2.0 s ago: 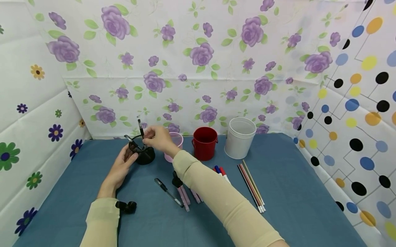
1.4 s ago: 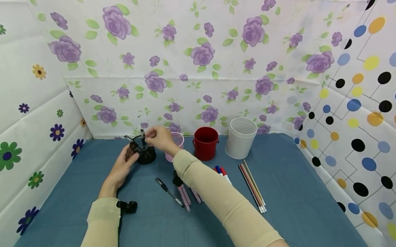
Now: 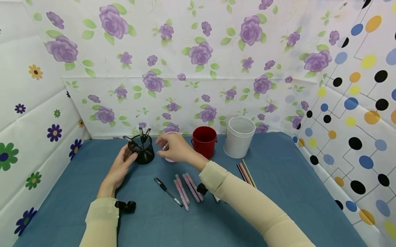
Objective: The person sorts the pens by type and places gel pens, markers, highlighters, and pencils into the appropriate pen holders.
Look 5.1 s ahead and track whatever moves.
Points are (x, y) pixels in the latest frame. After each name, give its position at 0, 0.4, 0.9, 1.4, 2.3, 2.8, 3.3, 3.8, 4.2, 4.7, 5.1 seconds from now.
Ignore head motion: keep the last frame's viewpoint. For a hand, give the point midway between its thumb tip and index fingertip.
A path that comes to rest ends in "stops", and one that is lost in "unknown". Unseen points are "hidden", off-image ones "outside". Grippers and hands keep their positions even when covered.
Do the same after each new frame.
black gel pen: (168, 192) (168, 192) (168, 192) (168, 192) (167, 191) (165, 192) (163, 190) (160, 182) (159, 164) (158, 143) (153, 131)
right hand: (156, 148) (160, 155) (163, 165) (162, 175) (163, 187) (161, 189) (159, 186) (156, 177) (156, 160) (155, 140) (151, 128)

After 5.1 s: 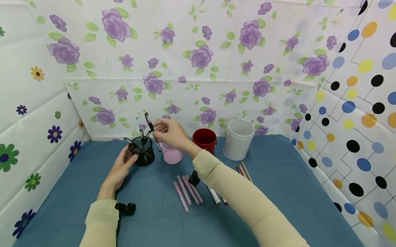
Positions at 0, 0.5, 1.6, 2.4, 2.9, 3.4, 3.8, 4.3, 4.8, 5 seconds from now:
black gel pen: (153, 132) (150, 126) (141, 135) (141, 140) (141, 144) (142, 144) hidden hidden hidden hidden
right hand: (151, 130) (148, 124) (140, 133) (140, 139) (144, 138) (159, 134) (172, 137) (189, 142) (201, 150) (203, 152)

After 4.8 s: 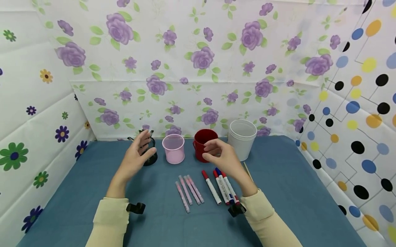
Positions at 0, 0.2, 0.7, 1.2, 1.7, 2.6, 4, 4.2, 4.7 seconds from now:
left hand: (150, 138) (157, 140) (164, 143) (165, 144) stops
right hand: (202, 150) (204, 152) (206, 154) (203, 156) (202, 158) (200, 161) (185, 181) (183, 182) (178, 185)

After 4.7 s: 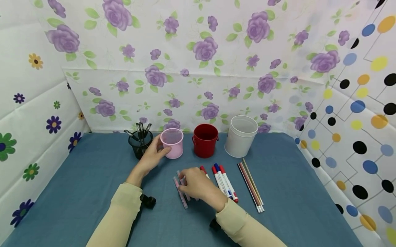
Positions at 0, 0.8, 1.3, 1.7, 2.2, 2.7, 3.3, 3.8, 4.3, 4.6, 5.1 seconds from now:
pink highlighter: (180, 193) (179, 193) (179, 192) (182, 183) (187, 173) (191, 162) (194, 157) (197, 153) (196, 141) (193, 133) (182, 122)
right hand: (176, 182) (176, 187) (174, 188) (177, 178) (183, 168) (188, 158) (191, 153) (194, 149) (193, 136) (191, 127) (180, 117)

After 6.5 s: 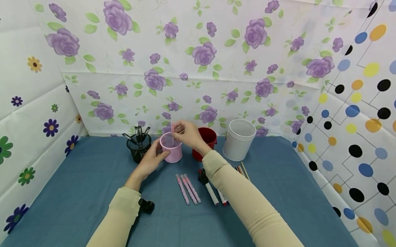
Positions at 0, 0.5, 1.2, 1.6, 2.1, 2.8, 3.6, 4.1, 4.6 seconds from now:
pink highlighter: (183, 189) (183, 189) (183, 189) (183, 189) (183, 189) (183, 189) (182, 190) (180, 189) (183, 181)
right hand: (171, 132) (171, 133) (176, 131) (182, 138) (182, 158) (178, 177) (178, 187) (176, 185) (180, 177)

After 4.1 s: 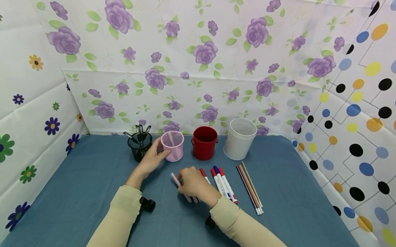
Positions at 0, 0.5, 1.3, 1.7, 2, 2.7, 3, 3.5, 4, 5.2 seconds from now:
pink highlighter: (181, 187) (184, 179) (192, 156) (194, 144) (190, 136) (179, 127) (177, 132) (176, 135) (175, 140) (171, 145)
right hand: (177, 183) (181, 176) (190, 154) (192, 140) (187, 131) (177, 124) (175, 127) (174, 131) (174, 131) (184, 154)

